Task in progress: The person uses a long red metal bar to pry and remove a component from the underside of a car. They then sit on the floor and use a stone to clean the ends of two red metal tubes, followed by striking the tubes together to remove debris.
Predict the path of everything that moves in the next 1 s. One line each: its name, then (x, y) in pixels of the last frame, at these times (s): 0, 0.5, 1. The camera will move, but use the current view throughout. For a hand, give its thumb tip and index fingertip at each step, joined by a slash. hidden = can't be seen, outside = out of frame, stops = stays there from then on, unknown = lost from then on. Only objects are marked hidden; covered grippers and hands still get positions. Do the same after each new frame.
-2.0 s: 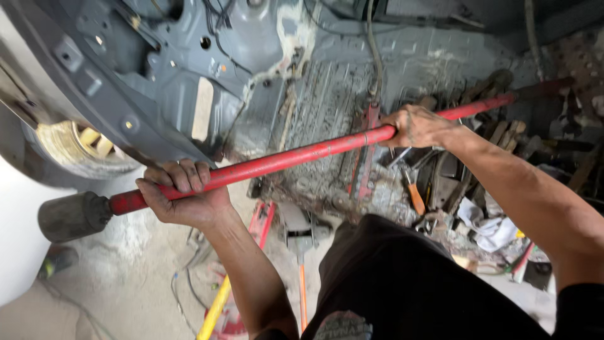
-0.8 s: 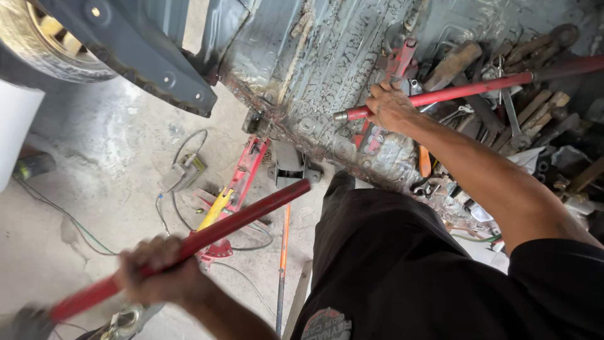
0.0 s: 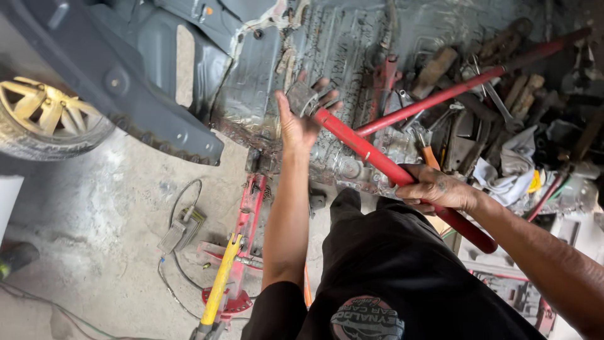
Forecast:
black rubber ram head: (303, 99) (306, 84) (446, 183)
long red extension tube: (404, 179) (470, 217) (500, 314)
left hand: (272, 100)/(297, 79) (289, 60)/(288, 66) (450, 163)/(457, 171)
right hand: (397, 193)/(395, 190) (461, 224)/(470, 212) (491, 317)/(497, 309)

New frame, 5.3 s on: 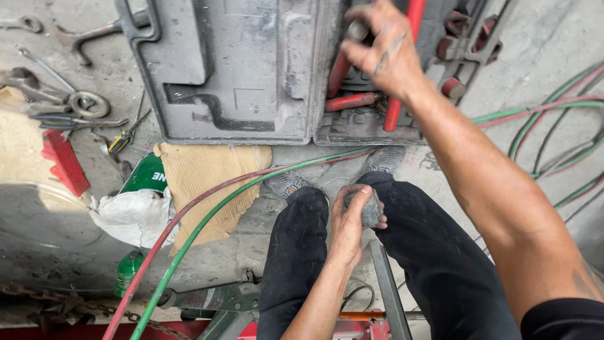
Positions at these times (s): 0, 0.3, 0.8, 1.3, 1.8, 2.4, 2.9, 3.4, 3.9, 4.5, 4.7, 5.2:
black rubber ram head: (368, 208) (373, 206) (357, 199) (368, 209) (352, 209) (357, 218) (352, 214) (348, 212) stops
medium red extension tube: (343, 62) (353, 87) (383, 122) (397, 185) (380, 198) (373, 197) (364, 192) (355, 189) (347, 185) (357, 190) (358, 190) (340, 180)
left hand: (366, 188)/(368, 187) (370, 187)/(372, 188) (349, 179)/(361, 173) (362, 180)/(368, 162) (340, 169)/(364, 164) (353, 179)/(367, 177) (344, 177)/(362, 174) (338, 177)/(354, 171) (339, 180)/(350, 170) (344, 174)/(357, 173) (345, 174)/(357, 172) (351, 185)/(342, 166)
right hand: (328, 37)/(337, 0) (349, 95)/(358, 65) (398, 145)/(416, 125) (454, 208)/(456, 188) (402, 236)/(417, 212) (379, 234)/(394, 205) (384, 228)/(388, 202) (393, 233)/(384, 206) (399, 242)/(379, 215) (363, 228)/(367, 202) (365, 225)/(373, 201) (390, 213)/(386, 193)

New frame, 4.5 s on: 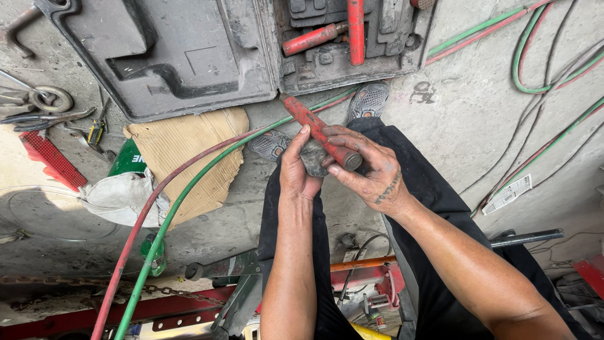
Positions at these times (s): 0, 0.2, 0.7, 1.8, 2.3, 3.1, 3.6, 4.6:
medium red extension tube: (320, 131) (321, 132) (300, 124) (306, 127) (309, 138) (315, 138) (303, 128) (315, 133)
left hand: (304, 117)/(319, 114) (304, 117)/(320, 113) (308, 126)/(299, 109) (323, 128)/(315, 119) (286, 117)/(308, 116) (294, 116)/(313, 117) (284, 116)/(297, 113) (293, 113)/(311, 112)
right hand: (331, 170)/(331, 142) (332, 167)/(335, 139) (361, 150)/(354, 129) (346, 146)/(343, 121) (326, 172)/(327, 138) (320, 165)/(326, 135) (333, 143)/(336, 121) (318, 161)/(324, 128)

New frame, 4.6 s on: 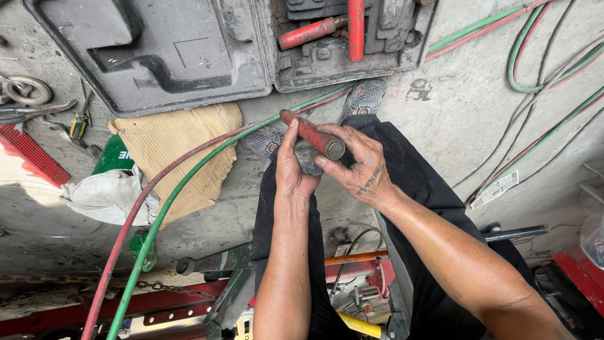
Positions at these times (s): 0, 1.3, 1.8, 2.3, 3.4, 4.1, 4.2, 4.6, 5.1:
black rubber ram head: (308, 158) (296, 152) (291, 153) (296, 155) (301, 160) (307, 155) (303, 153) (294, 148) (297, 141)
medium red extension tube: (312, 133) (287, 127) (280, 128) (292, 131) (280, 127) (298, 109) (308, 106) (331, 99) (330, 102)
left hand: (290, 112)/(308, 111) (265, 114)/(283, 113) (261, 116)/(274, 114) (267, 114)/(287, 111) (289, 117)/(283, 112) (295, 113)/(298, 110) (285, 113)/(294, 112) (260, 117)/(288, 124) (278, 116)/(289, 117)
right hand: (315, 163)/(322, 129) (337, 150)/(325, 119) (331, 146)/(324, 117) (320, 152)/(320, 123) (322, 158)/(323, 130) (323, 152)/(323, 139) (328, 143)/(322, 134) (339, 129)/(324, 131) (344, 117)/(324, 131)

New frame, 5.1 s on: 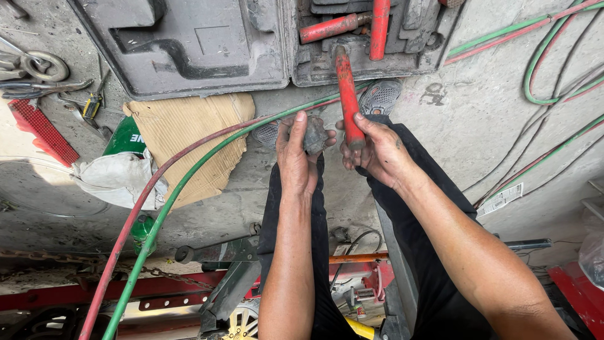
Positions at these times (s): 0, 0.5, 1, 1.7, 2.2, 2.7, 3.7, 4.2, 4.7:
black rubber ram head: (313, 135) (325, 137) (320, 137) (370, 126) (384, 106) (415, 110) (437, 124) (437, 128) (398, 115)
medium red extension tube: (348, 98) (349, 90) (343, 88) (355, 82) (355, 86) (364, 84) (373, 80) (371, 82) (347, 92)
left hand: (297, 108)/(306, 110) (315, 115)/(323, 108) (305, 120)/(317, 104) (333, 116)/(340, 96) (356, 110)/(362, 90) (373, 93)/(380, 78) (399, 86)/(408, 74) (389, 89)/(395, 78) (343, 109)/(339, 87)
right hand: (361, 114)/(339, 127) (366, 108)/(349, 93) (347, 122)/(332, 110) (384, 111)/(356, 117) (412, 97)/(361, 106) (426, 117)/(414, 98) (424, 134)/(462, 99) (429, 129)/(459, 102) (401, 112)/(410, 91)

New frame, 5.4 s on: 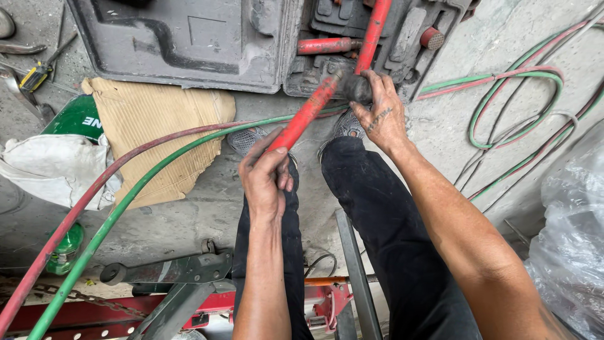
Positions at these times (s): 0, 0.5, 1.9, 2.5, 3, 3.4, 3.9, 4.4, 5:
black rubber ram head: (357, 88) (338, 16) stops
medium red extension tube: (302, 117) (299, 130) (321, 155) (341, 158) (317, 169) (320, 166) (291, 158) (297, 150) (313, 163)
short red extension tube: (327, 45) (327, 45) (327, 45) (327, 45) (327, 45) (327, 45) (327, 45) (364, 53) (384, 133)
left hand: (283, 149)/(283, 130) (245, 145)/(275, 125) (289, 147)/(305, 125) (319, 168)/(340, 148) (276, 147)/(293, 147) (283, 135)/(302, 137) (303, 139)/(298, 146) (317, 145)/(311, 150) (328, 157)/(321, 154)
right hand: (349, 103)/(362, 61) (334, 152)/(331, 126) (332, 186)/(341, 171) (334, 168)/(336, 158) (340, 193)/(349, 184) (336, 199)/(346, 191) (321, 59)/(307, 23) (321, 57)/(330, 30) (372, 113)/(382, 117)

